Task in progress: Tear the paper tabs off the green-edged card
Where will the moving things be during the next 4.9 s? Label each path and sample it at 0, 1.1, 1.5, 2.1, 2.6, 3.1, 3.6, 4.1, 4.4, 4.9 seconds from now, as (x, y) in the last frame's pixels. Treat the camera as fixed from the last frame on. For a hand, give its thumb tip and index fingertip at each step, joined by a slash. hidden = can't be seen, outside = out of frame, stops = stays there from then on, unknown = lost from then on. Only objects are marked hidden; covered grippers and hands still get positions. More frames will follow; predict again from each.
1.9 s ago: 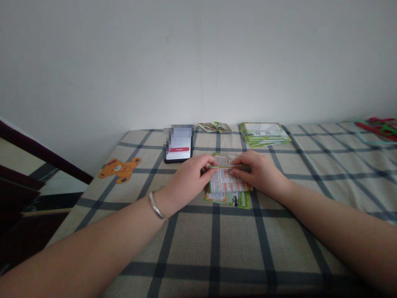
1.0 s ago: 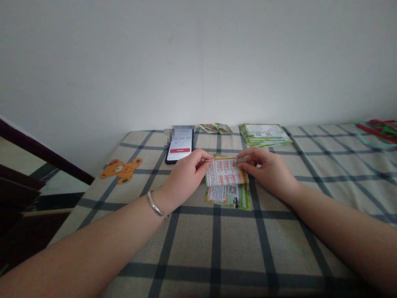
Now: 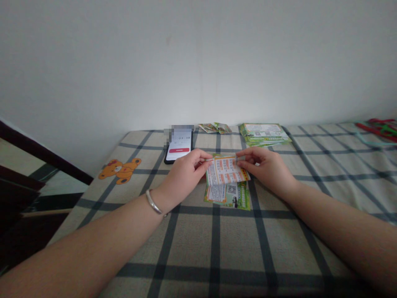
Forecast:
left hand: (210, 163)/(212, 160) (212, 167)/(210, 167) (212, 167)/(210, 166) (216, 177)/(213, 175) (214, 181)/(214, 176) (212, 182)/(214, 175) (212, 182)/(213, 177) (212, 183)/(211, 176) (213, 183)/(212, 176) (215, 190)/(222, 190)
right hand: (238, 162)/(236, 157) (236, 166)/(232, 163) (236, 166)/(233, 163) (236, 167)/(233, 166) (238, 161)/(234, 163) (229, 190)/(221, 189) (230, 191)/(219, 190) (231, 189)/(215, 188) (233, 189)/(221, 189) (236, 189)/(223, 191)

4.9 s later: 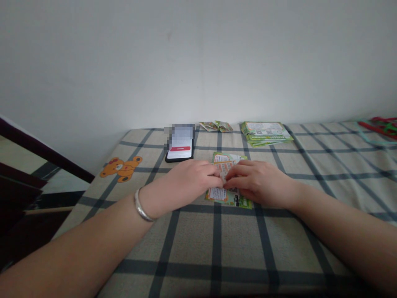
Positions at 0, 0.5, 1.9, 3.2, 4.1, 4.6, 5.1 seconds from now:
left hand: (215, 188)/(223, 188) (210, 184)/(217, 191) (200, 183)/(207, 195) (216, 184)/(214, 182) (215, 178)/(217, 178) (220, 187)/(227, 183) (215, 184)/(226, 185)
right hand: (237, 187)/(224, 189) (247, 182)/(233, 189) (259, 180)/(246, 188) (243, 181)/(245, 182) (242, 186)/(233, 184) (245, 185)/(238, 184) (237, 175)/(234, 172)

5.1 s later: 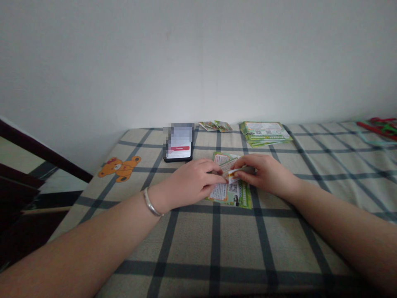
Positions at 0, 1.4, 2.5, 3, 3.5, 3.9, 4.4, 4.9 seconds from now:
white and orange printed paper piece: (230, 171) (226, 171) (222, 161) (222, 169) stops
left hand: (215, 183)/(225, 184) (220, 175)/(223, 165) (213, 161)/(215, 170) (213, 168)/(224, 164) (221, 170)/(224, 171) (216, 171)/(217, 175) (215, 167)/(219, 161) (215, 165)/(217, 161)
right hand: (236, 174)/(234, 172) (230, 170)/(232, 171) (232, 178)/(231, 176) (230, 178)/(228, 178) (228, 169)/(232, 169) (228, 169)/(231, 165) (230, 168)/(232, 166) (230, 167)/(233, 161)

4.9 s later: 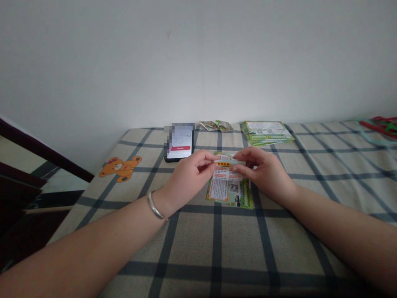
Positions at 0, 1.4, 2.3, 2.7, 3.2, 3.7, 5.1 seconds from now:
left hand: (217, 166)/(219, 162) (215, 169)/(217, 169) (213, 168)/(217, 165) (210, 173)/(218, 176) (204, 184)/(218, 181) (205, 186)/(216, 184) (207, 191)/(215, 188)
right hand: (232, 168)/(235, 162) (233, 168)/(233, 167) (230, 168)/(232, 167) (231, 168)/(233, 167) (234, 163)/(234, 165) (229, 186)/(220, 183) (228, 185)/(219, 184)

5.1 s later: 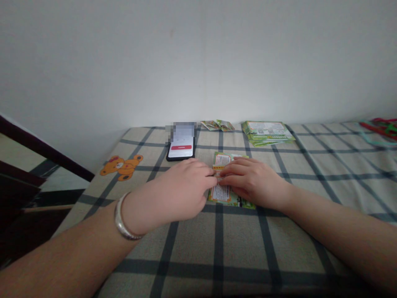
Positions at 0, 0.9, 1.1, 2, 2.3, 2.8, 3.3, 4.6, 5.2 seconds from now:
white and orange printed paper piece: (219, 174) (221, 175) (222, 175) (226, 176) (226, 176) (225, 176) (226, 173) stops
left hand: (207, 191)/(215, 188) (207, 184)/(212, 186) (208, 184)/(211, 186) (208, 184)/(212, 187) (206, 183)/(214, 188) (210, 181)/(213, 184) (214, 178)/(220, 162) (219, 180)/(223, 178) (220, 182)/(222, 179)
right hand: (228, 185)/(219, 183) (237, 183)/(221, 186) (238, 181)/(224, 187) (253, 180)/(240, 188) (257, 180)/(242, 188) (250, 180)/(241, 187) (233, 183)/(229, 161) (246, 174)/(235, 174) (240, 187)/(231, 189)

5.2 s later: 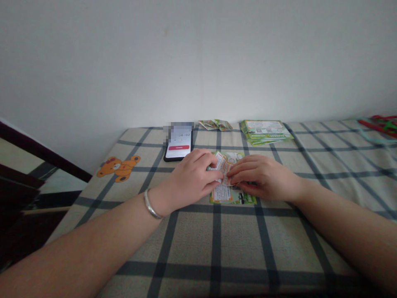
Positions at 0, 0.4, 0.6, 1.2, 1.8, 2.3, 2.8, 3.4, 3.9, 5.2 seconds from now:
left hand: (219, 181)/(220, 178) (221, 182)/(225, 183) (220, 183)/(224, 186) (216, 187)/(224, 187) (217, 189)/(224, 186) (217, 189)/(225, 185) (219, 190)/(227, 184) (218, 188)/(227, 183) (220, 190)/(228, 183) (219, 188)/(221, 188)
right hand: (239, 186)/(230, 188) (241, 177)/(234, 181) (235, 174)/(234, 178) (230, 171)/(230, 175) (234, 179)/(230, 177) (233, 176)/(229, 175) (233, 177)/(231, 176) (233, 177)/(231, 175) (233, 176)/(228, 174) (234, 184)/(230, 185)

